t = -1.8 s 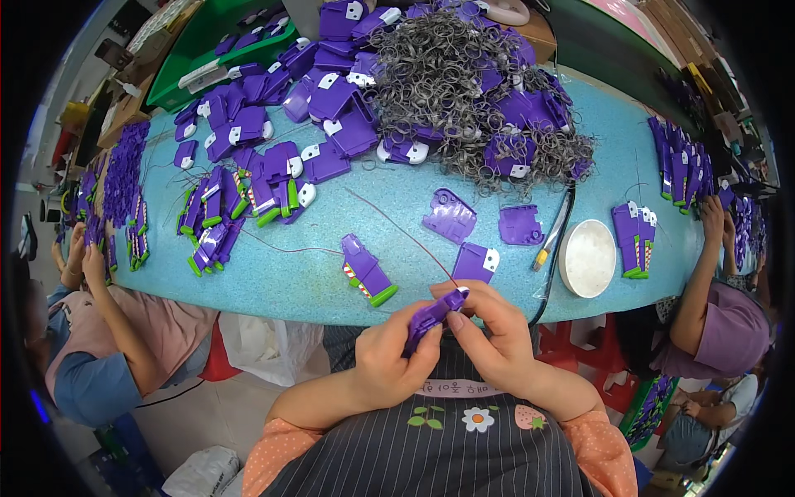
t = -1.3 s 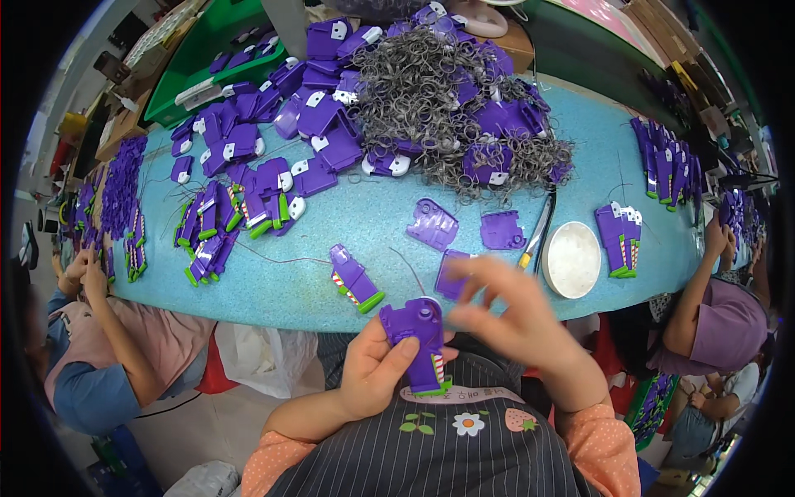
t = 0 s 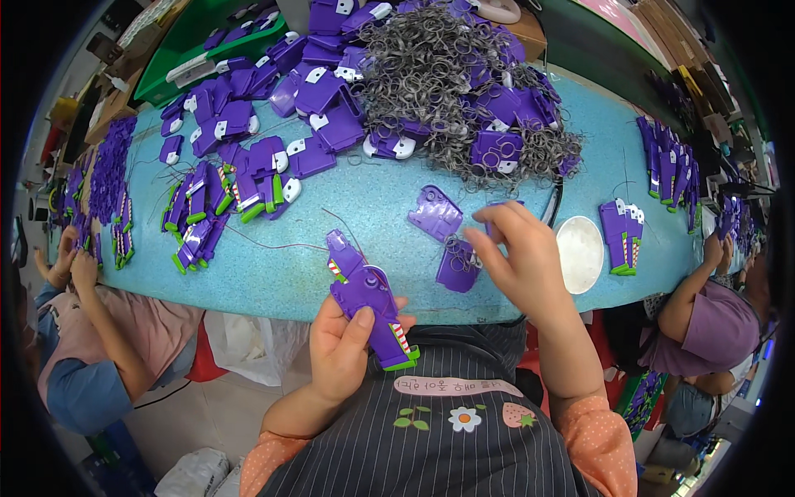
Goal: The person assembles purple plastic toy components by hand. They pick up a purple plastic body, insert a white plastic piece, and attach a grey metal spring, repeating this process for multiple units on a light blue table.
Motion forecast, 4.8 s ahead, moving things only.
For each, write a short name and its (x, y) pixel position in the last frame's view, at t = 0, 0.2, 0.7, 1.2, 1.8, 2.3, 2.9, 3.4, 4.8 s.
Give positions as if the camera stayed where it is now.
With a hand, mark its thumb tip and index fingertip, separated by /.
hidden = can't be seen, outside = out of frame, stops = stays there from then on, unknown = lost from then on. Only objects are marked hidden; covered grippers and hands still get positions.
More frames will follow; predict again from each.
purple toy wing with green tip: (375, 317) (377, 318) (432, 271) (425, 289) (358, 263) (378, 297) (429, 258) (420, 254) (445, 270)
tangled grey metal springs: (465, 256) (456, 242) (474, 254) (463, 257) (448, 263) (470, 212) (475, 234) (486, 249) (493, 254)
left hand: (365, 311)/(373, 284) (365, 311)/(375, 285) (424, 254)/(439, 236) (416, 264)/(435, 253) (348, 254)/(358, 231) (369, 292)/(377, 263) (421, 237)/(440, 223) (425, 254)/(427, 233) (445, 244)/(462, 240)
right hand: (474, 240)/(484, 228) (456, 241)/(471, 234) (503, 245)/(498, 240) (484, 265)/(488, 254) (492, 250)/(495, 240) (490, 229)/(495, 227) (492, 246)/(492, 246) (499, 257)/(502, 257) (507, 268)/(515, 266)

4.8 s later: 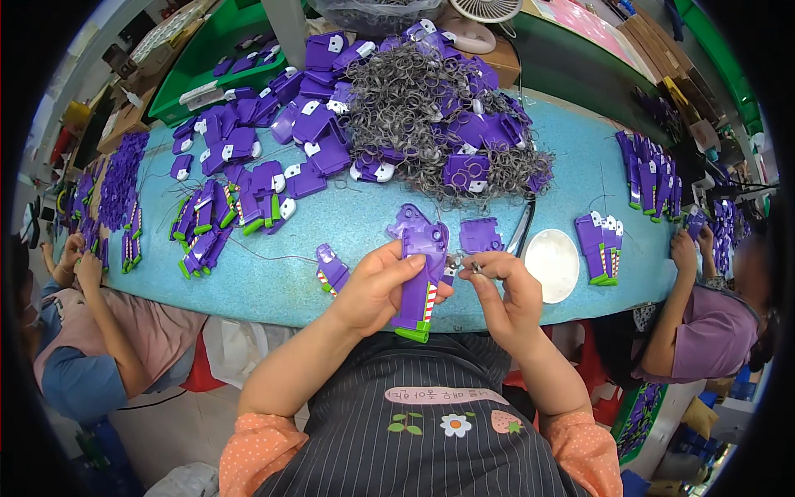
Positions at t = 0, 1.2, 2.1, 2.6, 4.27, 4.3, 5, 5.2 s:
purple toy wing with green tip: (420, 280) (403, 255) (427, 310) (432, 332) (410, 379) (410, 381) (424, 352) (431, 346)
purple cover with white corner: (447, 270) (447, 270) (447, 270) (447, 270) (422, 344) (422, 343) (426, 347) (416, 323)
tangled grey metal springs: (463, 265) (478, 270) (565, 279) (458, 322) hidden hidden hidden hidden
left hand: (418, 256)/(436, 253) (399, 243)/(409, 226) (416, 318)/(430, 296) (428, 342)/(445, 312) (426, 367)/(435, 339) (427, 364)/(435, 339) (428, 362)/(437, 343) (417, 333)/(420, 317)
right hand: (477, 277)/(483, 275) (470, 281)/(480, 276) (577, 290)/(580, 292) (474, 330)/(470, 324) (434, 342)/(432, 318) (435, 341)/(434, 316) (438, 360)/(450, 342) (440, 348)/(450, 329)

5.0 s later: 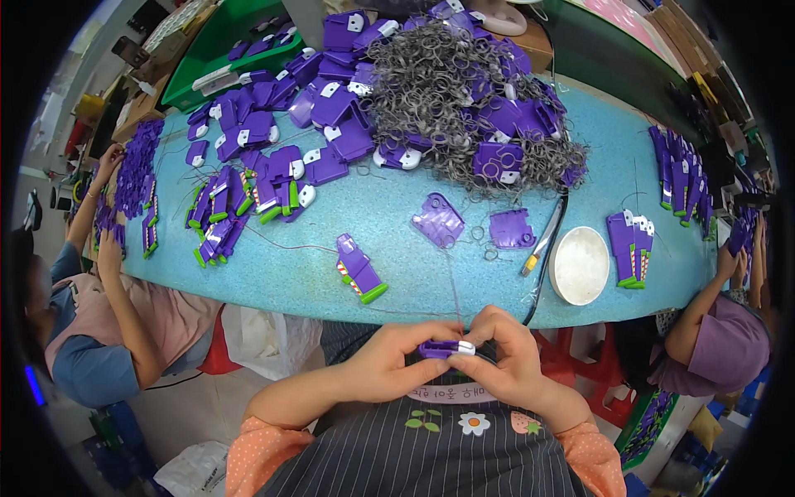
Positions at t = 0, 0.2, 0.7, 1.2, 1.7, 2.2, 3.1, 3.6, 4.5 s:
purple toy wing with green tip: (445, 354) (453, 349) (449, 336) (454, 347) (652, 249) (646, 255) stops
purple cover with white corner: (447, 348) (440, 323) (426, 312) (434, 322) (658, 220) (647, 233) stops
purple toy wing with green tip: (360, 270) (360, 270) (360, 270) (360, 270) (360, 270) (360, 270) (360, 270) (384, 270) (418, 332)
purple cover with white corner: hidden hidden hidden hidden (347, 136) (440, 288) (452, 277) stops
purple plate with round socket: hidden hidden hidden hidden hidden hidden (308, 195) (299, 261) (408, 283)
left hand: (448, 362)/(459, 341) (439, 331)/(443, 314) (428, 317)/(432, 301) (439, 332)/(439, 317) (342, 158)/(335, 132) (405, 314)/(413, 280) (298, 200)/(294, 198) (284, 268)/(297, 243) (400, 289)/(423, 271)
right hand: (458, 359)/(472, 341) (462, 348)/(474, 327) (451, 356)/(450, 350) (449, 350)/(451, 350) (663, 242)/(661, 233) (483, 336)/(523, 261) (384, 317)/(365, 267) (394, 320)/(381, 291) (456, 348)/(448, 341)

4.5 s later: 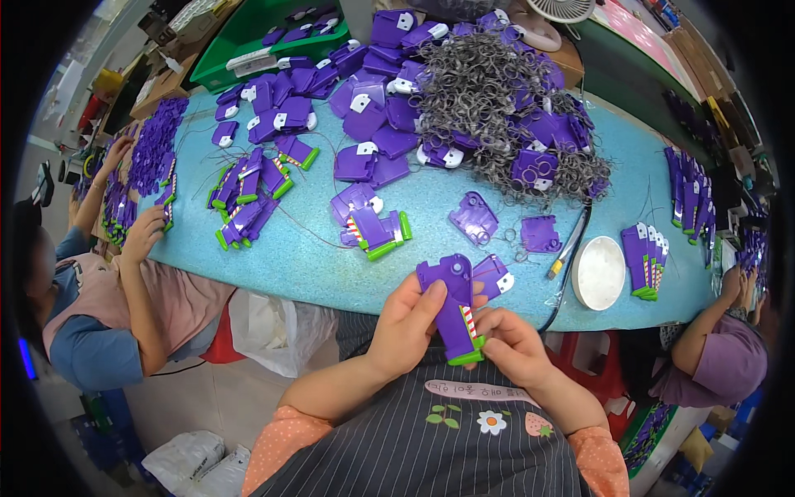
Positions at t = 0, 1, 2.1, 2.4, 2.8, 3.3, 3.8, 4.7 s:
purple toy wing with green tip: (458, 326) (461, 342) (451, 323) (456, 333) (461, 351) (475, 349) (459, 324) (436, 319)
purple plate with round socket: (445, 280) (459, 310) (459, 314) (464, 322) (459, 325) (485, 344) (467, 313) (420, 283)
left hand: (438, 284)/(458, 269) (456, 327)/(470, 304) (454, 334)/(457, 307) (460, 339)/(464, 313) (459, 343)/(467, 322) (466, 357)/(480, 333) (453, 326)/(453, 304) (420, 299)/(429, 275)
right hand: (486, 345)/(478, 338) (498, 322)/(500, 297) (486, 298)/(492, 274) (484, 309)/(497, 283) (487, 316)/(500, 314) (497, 290)/(495, 292) (474, 319)/(468, 295) (473, 257)/(490, 242)

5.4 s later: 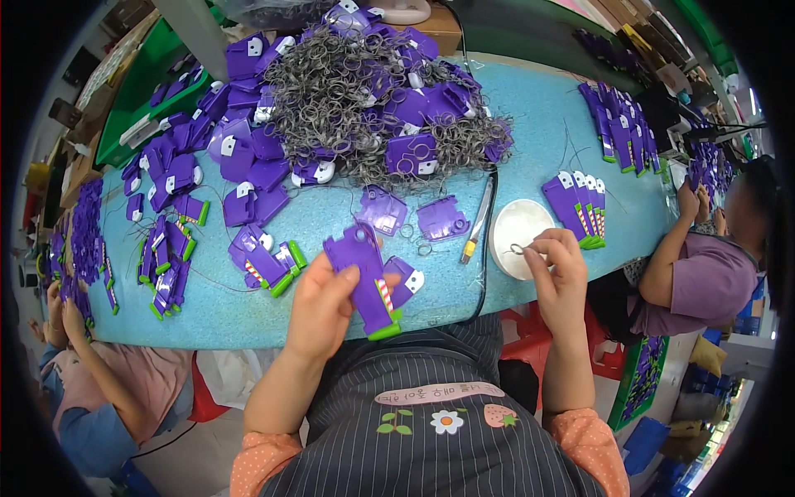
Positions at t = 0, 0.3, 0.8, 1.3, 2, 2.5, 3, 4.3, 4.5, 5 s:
purple toy wing with green tip: (374, 298) (399, 356) (411, 366) (386, 386) (401, 397) (400, 389) (415, 364) (573, 216) (555, 221) (555, 221)
purple cover with white corner: (401, 281) (401, 281) (401, 281) (394, 285) (404, 355) (403, 353) (402, 340) (565, 186) (544, 193) (544, 193)
purple plate with round socket: (353, 251) (398, 317) (418, 334) (373, 349) hidden hidden hidden hidden hidden hidden
grey metal spring: (519, 250) (513, 271) (435, 326) (385, 337) hidden hidden hidden hidden hidden hidden
purple cover with white corner: (240, 205) (240, 205) (240, 205) (240, 205) (240, 205) (240, 205) (240, 205) (229, 194) (281, 259) (376, 324)
left hand: (356, 268)/(367, 240) (394, 344)/(401, 304) (409, 355)/(425, 324) (372, 370)/(383, 338) (407, 385)/(409, 344) (397, 369)/(403, 345) (402, 350)/(404, 327) (228, 211)/(222, 190) (275, 259)/(272, 236) (367, 345)/(369, 303)
right hand: (536, 251)/(538, 251) (526, 280)/(525, 280) (448, 324)/(454, 319) (395, 296)/(419, 270) (411, 349)/(405, 330) (414, 347)/(426, 334) (418, 350)/(421, 317) (576, 197)/(584, 186) (561, 209)/(583, 185) (387, 350)/(385, 288)

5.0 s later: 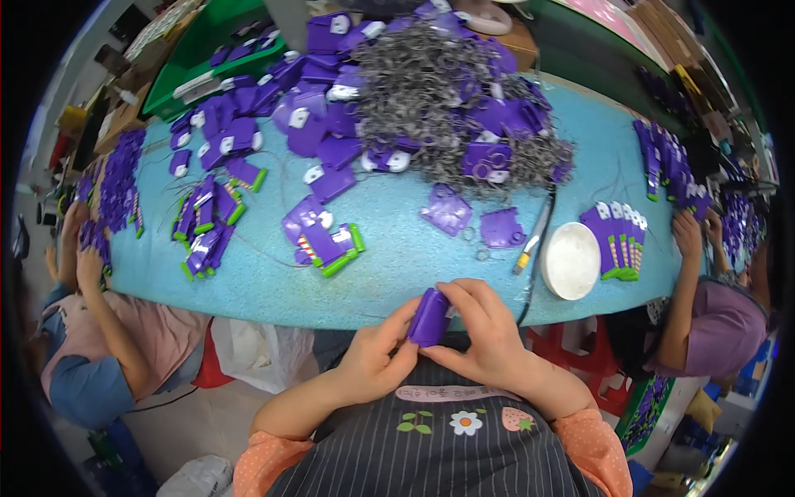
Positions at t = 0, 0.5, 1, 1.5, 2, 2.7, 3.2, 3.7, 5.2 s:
purple cover with white corner: (430, 318) (432, 281) stops
purple plate with round socket: hidden (273, 268) (359, 268) (437, 324) (414, 321) (424, 320) (424, 334) (438, 344) (403, 305)
purple toy wing with green tip: (324, 246) (318, 245) (378, 321) (421, 365) (417, 362) (408, 332) (417, 348) (430, 356) (418, 343)
left hand: (411, 338)/(420, 297) (261, 272)/(279, 263) (354, 279)/(378, 266) (436, 328)/(448, 317) (412, 338)/(428, 311) (419, 343)/(421, 314) (423, 352)/(426, 327) (430, 361)/(435, 332) (409, 323)/(416, 299)
right hand: (432, 346)/(446, 284) (345, 284)/(326, 245) (424, 358)/(406, 324) (447, 277)/(442, 259) (452, 313)/(457, 308) (446, 313)/(457, 314) (444, 324)/(462, 328) (443, 327)/(452, 323) (492, 272)/(494, 262)

